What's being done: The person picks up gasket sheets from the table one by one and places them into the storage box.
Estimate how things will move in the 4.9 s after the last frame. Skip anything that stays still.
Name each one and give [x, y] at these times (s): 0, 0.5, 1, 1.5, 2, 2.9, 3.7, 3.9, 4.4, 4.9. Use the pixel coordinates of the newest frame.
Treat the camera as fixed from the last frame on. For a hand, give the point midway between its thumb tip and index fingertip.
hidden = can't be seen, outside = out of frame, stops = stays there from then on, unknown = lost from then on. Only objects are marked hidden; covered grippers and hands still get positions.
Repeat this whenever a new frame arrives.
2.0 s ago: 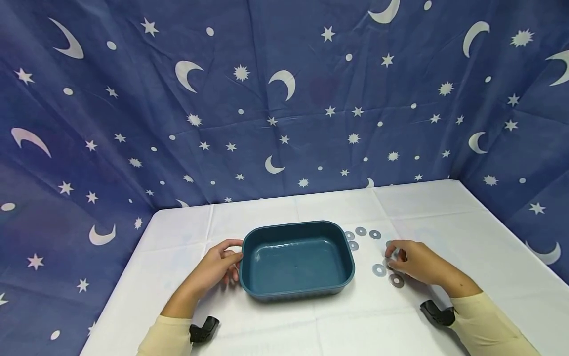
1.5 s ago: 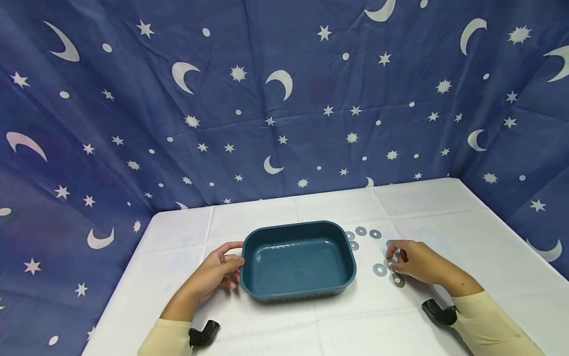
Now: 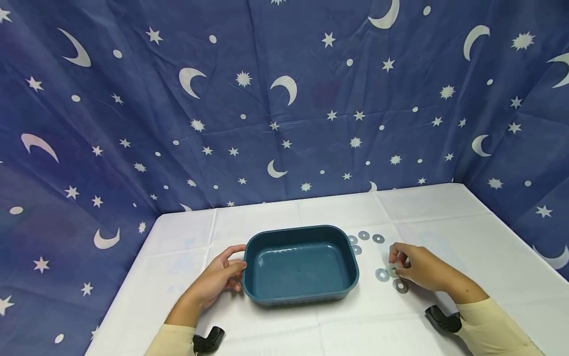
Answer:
silver metal gasket ring: [394, 270] [390, 267] [379, 261] [358, 257] [327, 258] [307, 273] [309, 277] stops
right hand: [392, 269] [388, 265] [379, 260] [358, 255] [326, 257] [306, 271] [307, 272] [308, 273] [305, 265] [340, 257]

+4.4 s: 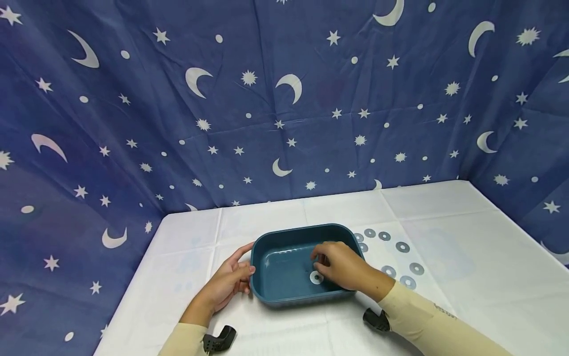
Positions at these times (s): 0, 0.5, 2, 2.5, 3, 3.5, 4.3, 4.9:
silver metal gasket ring: [417, 268] [417, 268] [417, 268] [417, 267] [417, 267] [416, 267] [411, 266] [392, 257]
right hand: [312, 263] [347, 254] [413, 267] [414, 269] [414, 269] [413, 269] [410, 266] [392, 256]

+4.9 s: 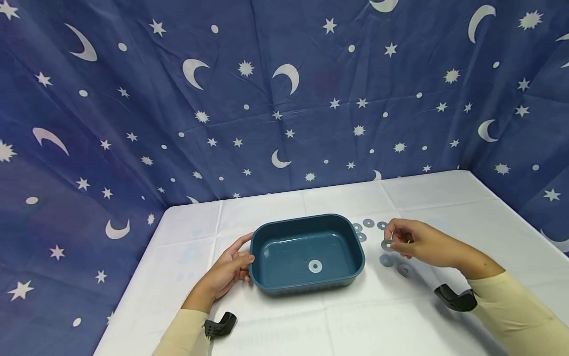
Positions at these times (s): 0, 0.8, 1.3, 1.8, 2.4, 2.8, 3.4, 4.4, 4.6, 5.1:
silver metal gasket ring: [388, 245] [343, 239] [316, 248] [296, 262] [299, 266] stops
right hand: [389, 245] [344, 241] [318, 248] [295, 260] [299, 262] [297, 263] [295, 264] [337, 255] [355, 251] [379, 243]

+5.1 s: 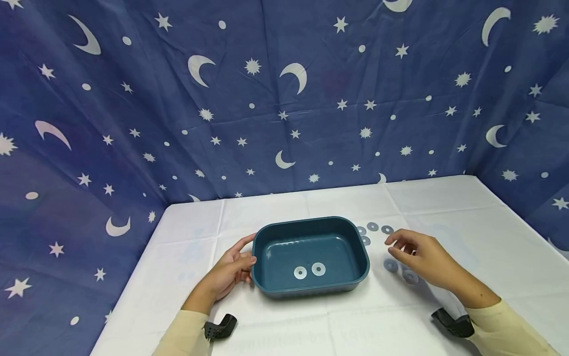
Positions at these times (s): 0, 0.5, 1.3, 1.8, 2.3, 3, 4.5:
silver metal gasket ring: [391, 265] [391, 265] [391, 265] [391, 267] [390, 268] [388, 267] [341, 240]
right hand: [386, 248] [389, 254] [390, 266] [389, 268] [390, 268] [390, 265] [342, 240]

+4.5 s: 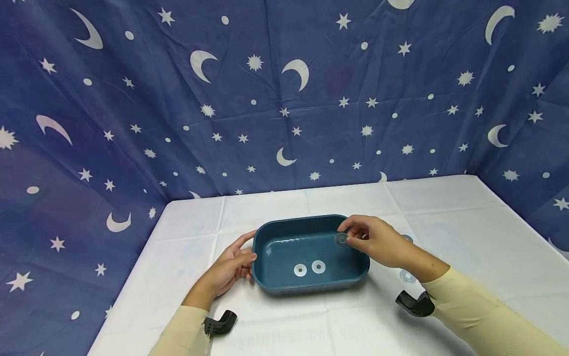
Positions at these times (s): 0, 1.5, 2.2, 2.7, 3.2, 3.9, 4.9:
silver metal gasket ring: [342, 238] [309, 260] stops
right hand: [343, 238] [310, 257] [310, 258] [311, 258] [310, 247] [343, 245] [392, 237]

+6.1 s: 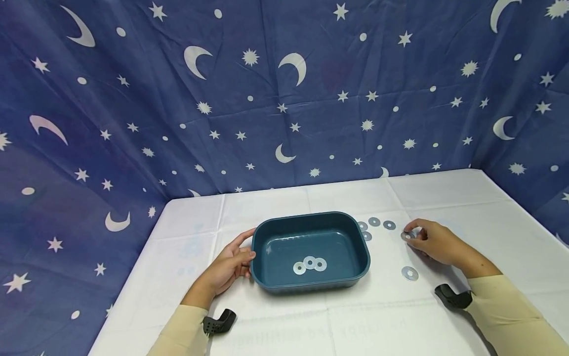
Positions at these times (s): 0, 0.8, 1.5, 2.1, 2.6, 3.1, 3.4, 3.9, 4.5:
silver metal gasket ring: [408, 236] [408, 240] [407, 241] [408, 241] [405, 242] [398, 242] [392, 243] [383, 246] [361, 239]
right hand: [404, 237] [406, 243] [406, 243] [406, 241] [402, 240] [395, 239] [390, 240] [382, 244] [360, 237]

